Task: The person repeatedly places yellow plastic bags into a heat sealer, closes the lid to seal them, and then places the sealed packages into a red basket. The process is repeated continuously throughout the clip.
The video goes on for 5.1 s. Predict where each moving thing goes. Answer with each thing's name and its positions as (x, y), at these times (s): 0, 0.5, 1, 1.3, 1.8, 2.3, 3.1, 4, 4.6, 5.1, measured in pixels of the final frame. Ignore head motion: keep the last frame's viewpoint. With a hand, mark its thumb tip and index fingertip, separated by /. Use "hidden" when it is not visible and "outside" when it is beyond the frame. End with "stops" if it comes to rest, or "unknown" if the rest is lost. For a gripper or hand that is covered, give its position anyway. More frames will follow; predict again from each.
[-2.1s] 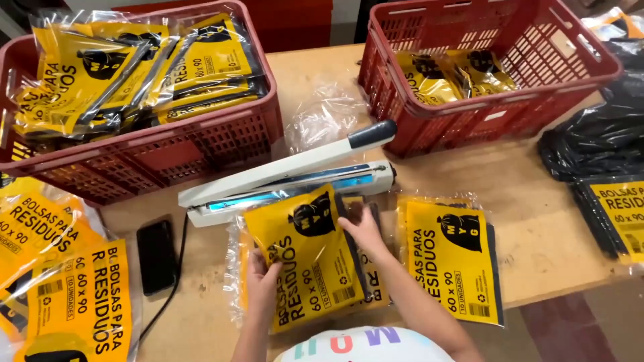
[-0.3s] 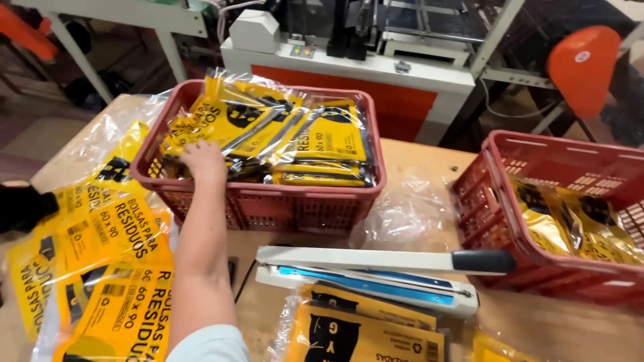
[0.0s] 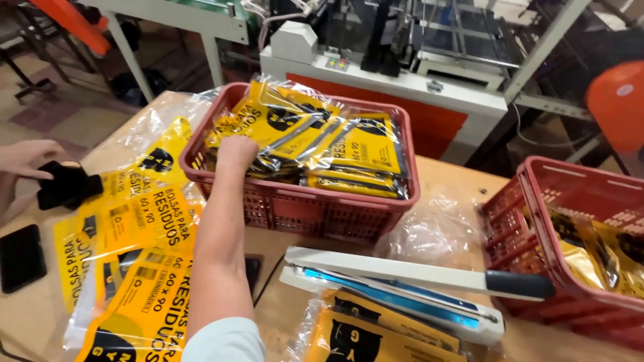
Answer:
white heat sealer with hinged lid: (394, 289) (394, 289) (394, 289) (394, 289) (394, 289) (394, 289) (394, 289) (377, 284) stops
yellow packet of garbage bags: (229, 133) (240, 138) (244, 172) (308, 306) outside outside outside outside outside outside
left hand: (250, 147)/(250, 151) (274, 144)/(269, 144) (304, 154)/(313, 161) outside outside/(308, 352) (342, 349)/(343, 350) (331, 289)/(330, 290) (328, 292)/(329, 302) (348, 325)/(336, 327) (361, 335)/(340, 324)

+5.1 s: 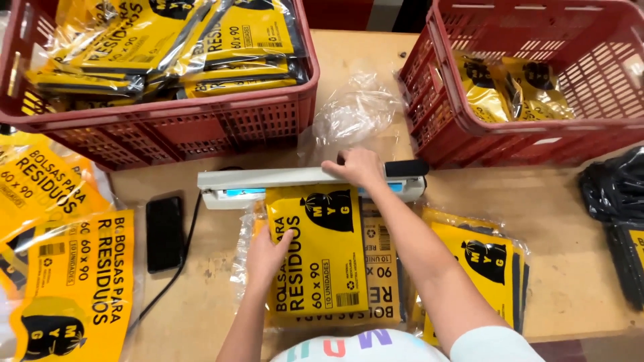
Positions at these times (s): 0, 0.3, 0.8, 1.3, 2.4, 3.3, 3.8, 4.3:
yellow packet of garbage bags: (316, 249) (316, 244) (319, 255) (373, 272) (480, 287) stops
yellow packet of garbage bags: (136, 35) (136, 35) (136, 35) (136, 35) (166, 39) (320, 286) (317, 272) (318, 251)
left hand: (299, 230)/(280, 228) (296, 236)/(281, 226) (292, 263)/(284, 243) (319, 235)/(323, 234) (163, 45)/(163, 56) (269, 238)/(250, 233) (254, 224)/(257, 228) (259, 200)/(261, 201)
right hand: (322, 166)/(342, 170) (329, 158)/(338, 154) (367, 248)/(372, 232) (431, 272)/(428, 249) (400, 253)/(386, 251) (358, 228)/(359, 221) (367, 206)/(368, 204) (331, 155)/(335, 153)

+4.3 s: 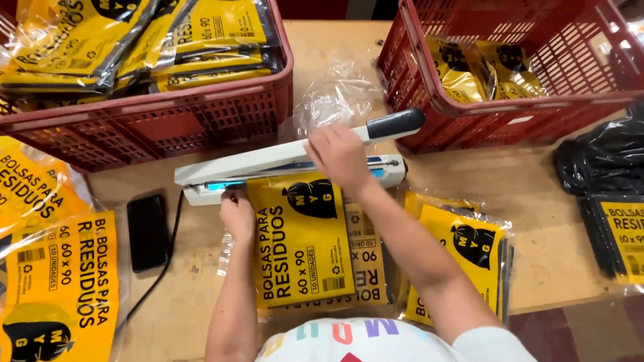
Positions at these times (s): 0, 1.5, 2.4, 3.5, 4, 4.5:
yellow packet of garbage bags: (300, 239) (297, 236) (306, 248) hidden (459, 268) (459, 268)
yellow packet of garbage bags: (79, 36) (79, 36) (79, 36) (79, 36) (88, 23) (120, 29)
left hand: (239, 193)/(241, 194) (276, 221)/(265, 224) (280, 233)/(273, 223) (174, 106)/(175, 102) (122, 94)/(109, 74) (88, 33)/(91, 35)
right hand: (304, 142)/(309, 141) (294, 158)/(317, 160) (347, 201)/(365, 183) unknown

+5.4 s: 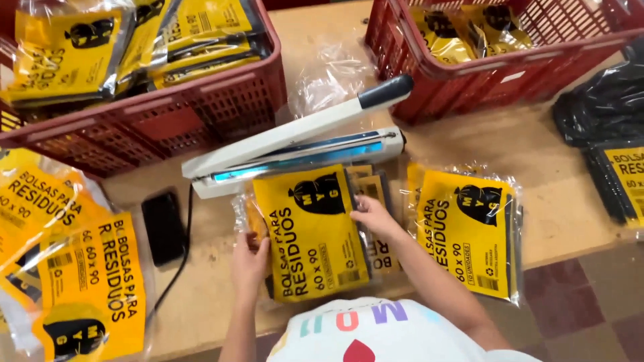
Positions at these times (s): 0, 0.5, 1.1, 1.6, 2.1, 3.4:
white heat sealer with hinged lid: (296, 147) (296, 147) (296, 147) (298, 151) (295, 160) (296, 160)
yellow packet of garbage bags: (308, 233) (324, 233) (318, 223) (312, 222) stops
left hand: (271, 241)/(259, 238) (283, 263)/(274, 264) (260, 185)/(259, 186) (250, 181)/(253, 183) (269, 193)/(267, 202) (293, 208)/(272, 209)
right hand: (342, 220)/(343, 205) (358, 212)/(359, 201) (350, 156)/(355, 161) (293, 120)/(313, 121) (294, 141)/(321, 143) (304, 134)/(314, 130)

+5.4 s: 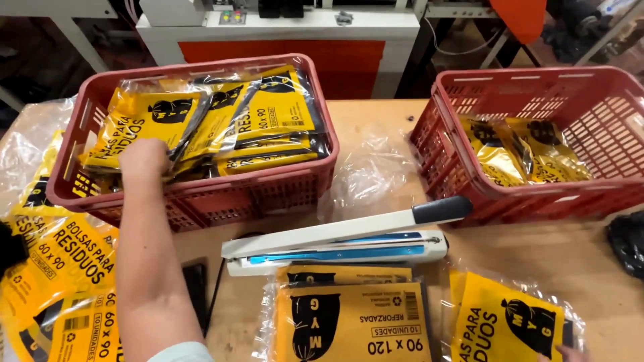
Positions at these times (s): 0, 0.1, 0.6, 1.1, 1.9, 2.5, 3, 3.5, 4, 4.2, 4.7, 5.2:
yellow packet of garbage bags: (149, 126) (152, 125) (335, 289) (349, 327) (349, 319) (349, 315) (346, 315) (346, 316) (347, 314) (349, 315) (352, 318) (362, 336)
left hand: (158, 160)/(162, 159) (151, 155)/(156, 155) (357, 358)/outside (314, 304)/(298, 294) (320, 355)/(300, 354) (294, 260)/(293, 263) (290, 259)/(292, 263) (306, 280)/(300, 291) (318, 292)/(309, 305) (320, 293)/(310, 300) (322, 300)/(314, 307) (327, 327)/(329, 319)

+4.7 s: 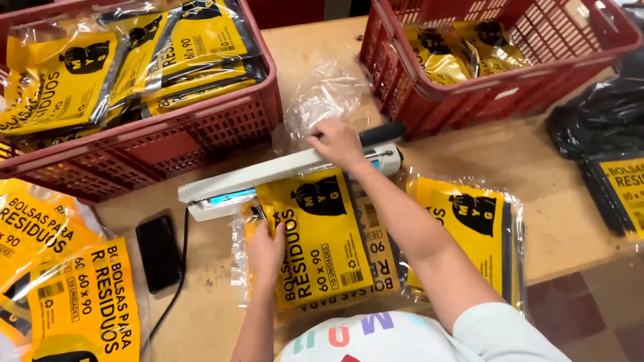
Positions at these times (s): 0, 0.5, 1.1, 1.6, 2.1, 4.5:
yellow packet of garbage bags: (315, 237) (323, 249) (345, 259) (446, 241) (464, 244) (478, 48)
stack of yellow packets: (463, 240) (463, 240) (463, 240) (463, 240) (445, 253) (482, 53)
left hand: (285, 228)/(279, 236) (291, 248)/(293, 242) (279, 212)/(277, 214) (403, 231)/(385, 211) (469, 231)/(424, 228) (88, 107)/(89, 103)
right hand: (308, 142)/(313, 140) (355, 220)/(369, 200) (377, 236)/(378, 230) (484, 226)/(488, 219) (489, 252)/(514, 257) unknown

